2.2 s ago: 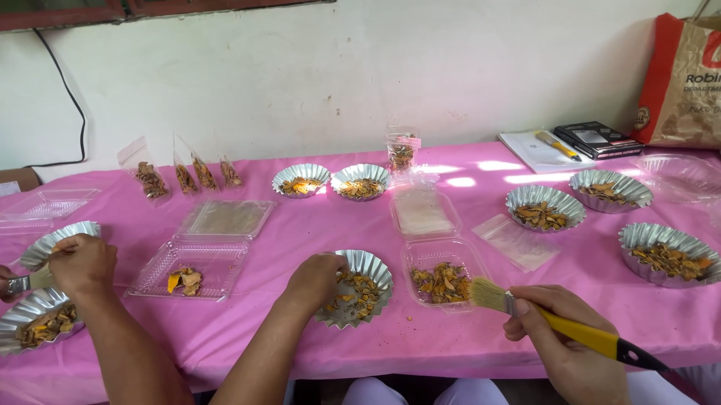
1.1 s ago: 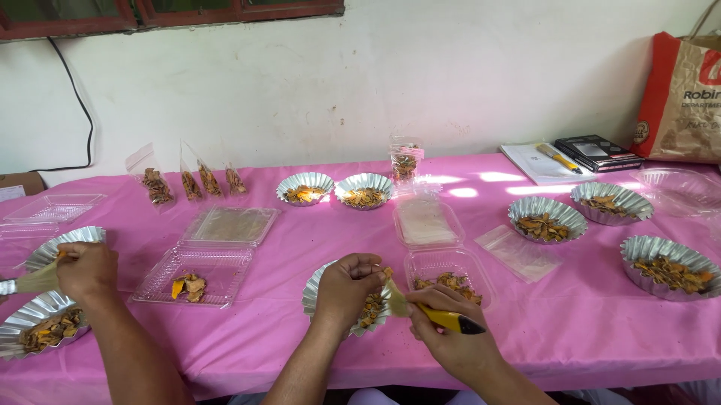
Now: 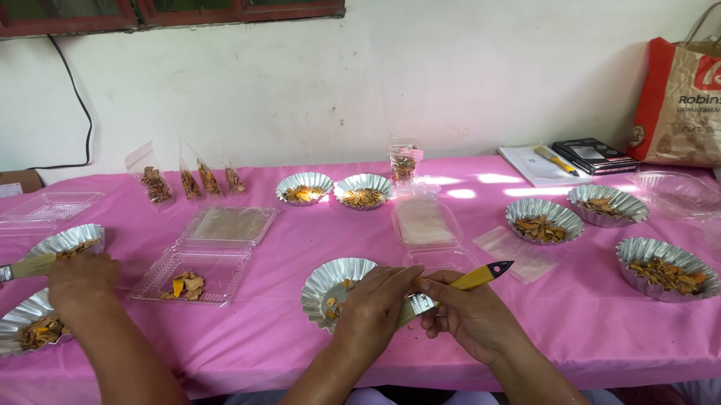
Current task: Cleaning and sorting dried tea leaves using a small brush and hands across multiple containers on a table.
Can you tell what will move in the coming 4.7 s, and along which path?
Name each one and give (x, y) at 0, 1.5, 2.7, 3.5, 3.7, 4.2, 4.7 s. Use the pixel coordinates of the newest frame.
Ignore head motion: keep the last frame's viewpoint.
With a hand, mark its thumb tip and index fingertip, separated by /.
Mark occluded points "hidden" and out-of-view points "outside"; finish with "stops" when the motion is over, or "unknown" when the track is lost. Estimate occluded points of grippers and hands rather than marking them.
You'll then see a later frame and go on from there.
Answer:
yellow-handled paintbrush with black tip: (448, 290) (452, 329) (579, 320) (572, 341) (567, 341) (488, 336) (461, 307)
small dried orange-brown leaf piece: hidden (399, 279) (437, 270) hidden hidden hidden hidden
small dried orange-brown leaf piece: hidden hidden hidden hidden hidden (382, 281) (396, 293)
left hand: (408, 285)/(419, 268) (392, 279)/(396, 279) (435, 264)/(432, 271) (334, 309)/(341, 313) (339, 303)/(343, 307) (377, 286)/(380, 288) (393, 300)/(395, 306)
right hand: (420, 282)/(414, 286) (418, 320)/(417, 311) (529, 305)/(520, 287) (524, 319)/(519, 307) (522, 321)/(516, 309) (446, 334)/(442, 311) (428, 298)/(425, 289)

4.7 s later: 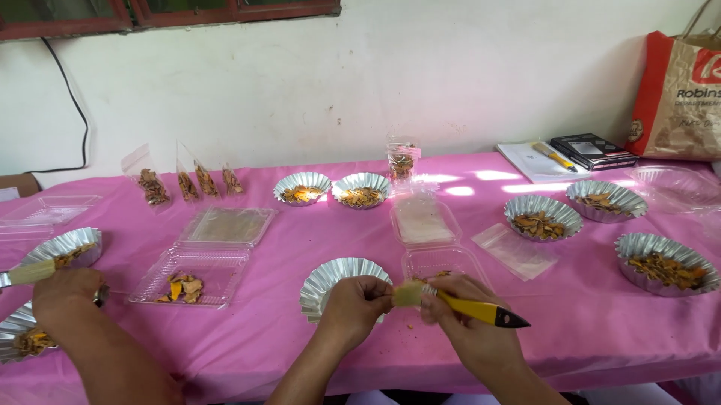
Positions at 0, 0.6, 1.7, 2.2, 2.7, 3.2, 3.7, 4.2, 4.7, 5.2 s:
yellow-handled paintbrush with black tip: (460, 306) (466, 303) (453, 318) (482, 342) (498, 335) (585, 325) (621, 341) (584, 343) (515, 330) (429, 302)
small dried orange-brown leaf piece: (394, 292) (399, 284) (423, 306) (398, 293) (401, 295) (434, 275) hidden hidden hidden hidden
left hand: (392, 299)/(393, 306) (397, 289)/(398, 290) (417, 301)/(417, 296) (396, 291)/(402, 296) (396, 290)/(397, 295) (434, 272)/(427, 283) (344, 269)/(372, 267) (353, 298)/(359, 305) (366, 276)/(370, 272) (375, 278)/(380, 277)
right hand: (426, 298)/(423, 288) (441, 294)/(431, 284) (424, 309)/(424, 305) (447, 338)/(434, 324) (458, 325)/(448, 315) (541, 303)/(535, 287) (570, 306)/(564, 295) (528, 310)/(520, 299) (475, 318)/(467, 304) (405, 296)/(401, 299)

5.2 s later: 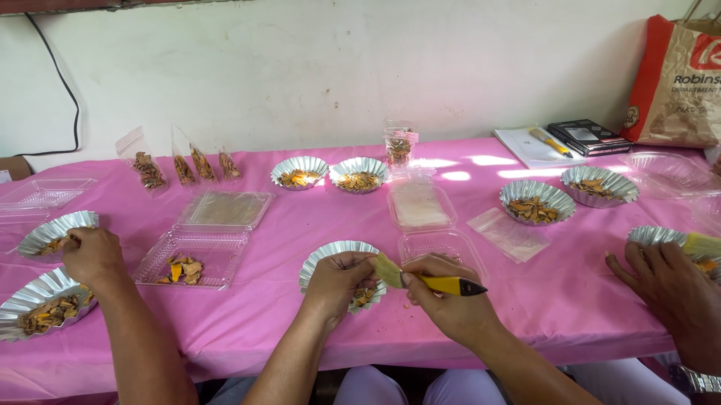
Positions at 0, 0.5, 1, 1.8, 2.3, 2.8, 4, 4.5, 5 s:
yellow-handled paintbrush with black tip: (428, 282) (447, 278) (442, 275) (446, 294) (468, 318) (482, 306) (554, 314) (548, 315) (511, 317)
small dried orange-brown leaf piece: (374, 261) (378, 259) (411, 276) (409, 291) (392, 275) (401, 276) hidden hidden hidden
left hand: (375, 260)/(380, 259) (372, 259)/(376, 260) (406, 277)/(409, 278) (404, 293)/(409, 292) (389, 278)/(392, 283) (399, 278)/(400, 277) (340, 274)/(345, 279) (337, 262)/(351, 257) (353, 265)/(357, 252)
right hand: (405, 277)/(401, 280) (417, 269)/(414, 254) (411, 275)/(414, 287) (417, 293)/(411, 294) (435, 309)/(426, 302) (447, 298)/(441, 287) (517, 293)/(508, 286) (510, 297)/(502, 289) (475, 303)/(467, 295)

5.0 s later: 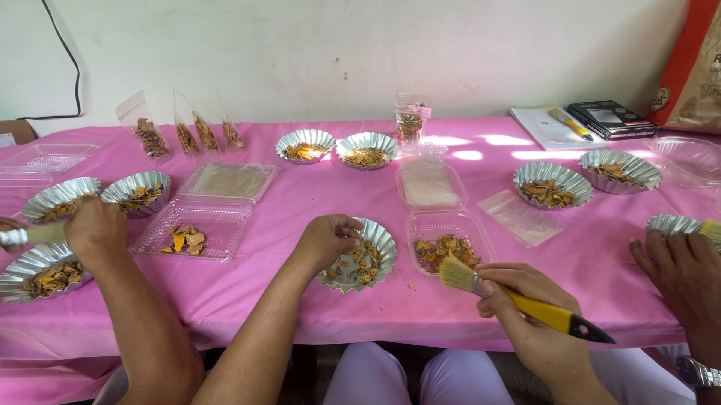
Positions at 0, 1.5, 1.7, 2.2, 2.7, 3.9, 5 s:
yellow-handled paintbrush with black tip: (523, 304) (430, 237) (408, 240) (391, 234) (425, 232) (524, 238) (548, 273)
small dried orange-brown leaf piece: (357, 237) (368, 230) (379, 231) (368, 218) (371, 225) (409, 236) hidden
left hand: (358, 243)/(363, 230) (365, 232)/(362, 210) (381, 237)/(375, 207) (363, 221)/(365, 216) (370, 229)/(370, 225) (408, 237)/(409, 231) (348, 244)/(353, 249)
right hand: (485, 288)/(477, 280) (409, 228)/(405, 222) (388, 237)/(381, 228) (379, 224)/(376, 222) (388, 225)/(390, 206) (488, 225)/(491, 211) (512, 253)/(511, 243)

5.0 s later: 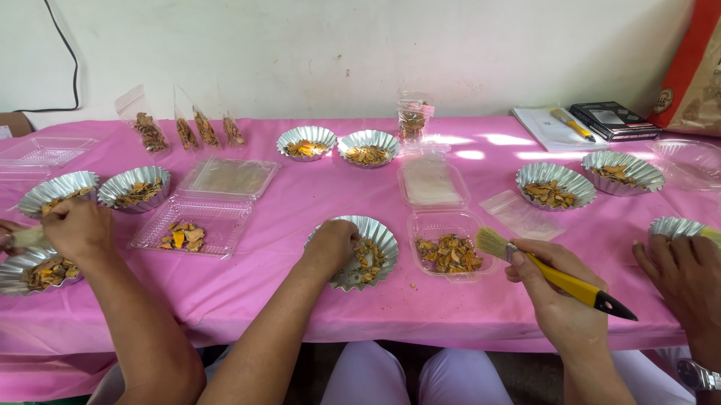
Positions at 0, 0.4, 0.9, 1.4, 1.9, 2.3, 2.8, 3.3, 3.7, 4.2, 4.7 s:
yellow-handled paintbrush with black tip: (553, 275) (471, 267) (406, 247) (433, 235) (428, 239) (442, 240) (453, 256) (495, 254) (571, 269) (550, 275) (552, 278)
small dried orange-brown leaf piece: hidden (361, 235) (359, 233) (372, 230) (399, 234) (407, 237) (391, 231) (392, 231) hidden hidden hidden
left hand: (350, 242)/(355, 248) (361, 235)/(362, 229) (358, 240)/(363, 233) (369, 235)/(372, 227) (391, 236)/(399, 231) (400, 239)/(400, 232) (388, 235)/(389, 243) (382, 234)/(378, 248) (435, 233)/(432, 246) (359, 263)/(353, 262) (349, 255)/(363, 259)
right hand: (517, 255)/(516, 244) (437, 260)/(432, 247) (383, 249)/(382, 243) (406, 224)/(403, 215) (401, 235)/(399, 234) (413, 239)/(410, 235) (424, 253)/(419, 239) (461, 249)/(460, 234) (536, 251)/(536, 239) (514, 257)/(515, 246) (516, 260)/(515, 249)

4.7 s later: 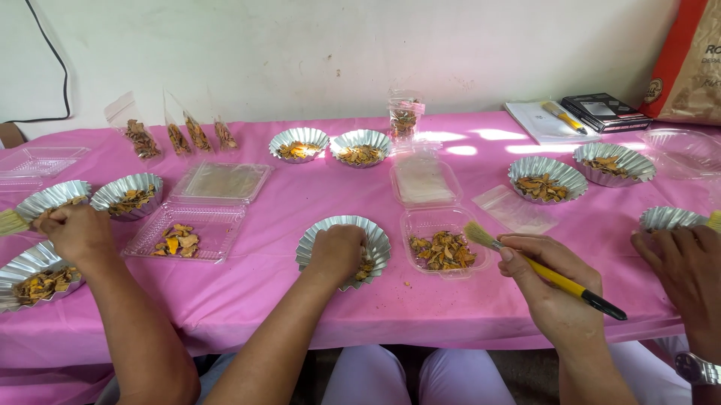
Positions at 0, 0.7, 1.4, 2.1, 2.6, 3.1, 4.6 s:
yellow-handled paintbrush with black tip: (541, 270) (437, 252) (423, 247) (420, 259) (466, 253) (492, 241) (506, 265)
small dried orange-brown leaf piece: hidden (373, 245) (390, 234) (398, 227) (387, 223) (402, 228) hidden
left hand: (343, 254)/(357, 258) (372, 254)/(372, 222) (384, 242)/(386, 203) (399, 228)/(398, 224) (386, 227)/(391, 227) (400, 234)/(402, 231) (358, 225)/(363, 227)
right hand: (506, 254)/(504, 243) (407, 250)/(408, 243) (398, 242)/(388, 228) (407, 237)/(405, 232) (429, 243)/(425, 228) (461, 233)/(457, 220) (474, 256)/(468, 245)

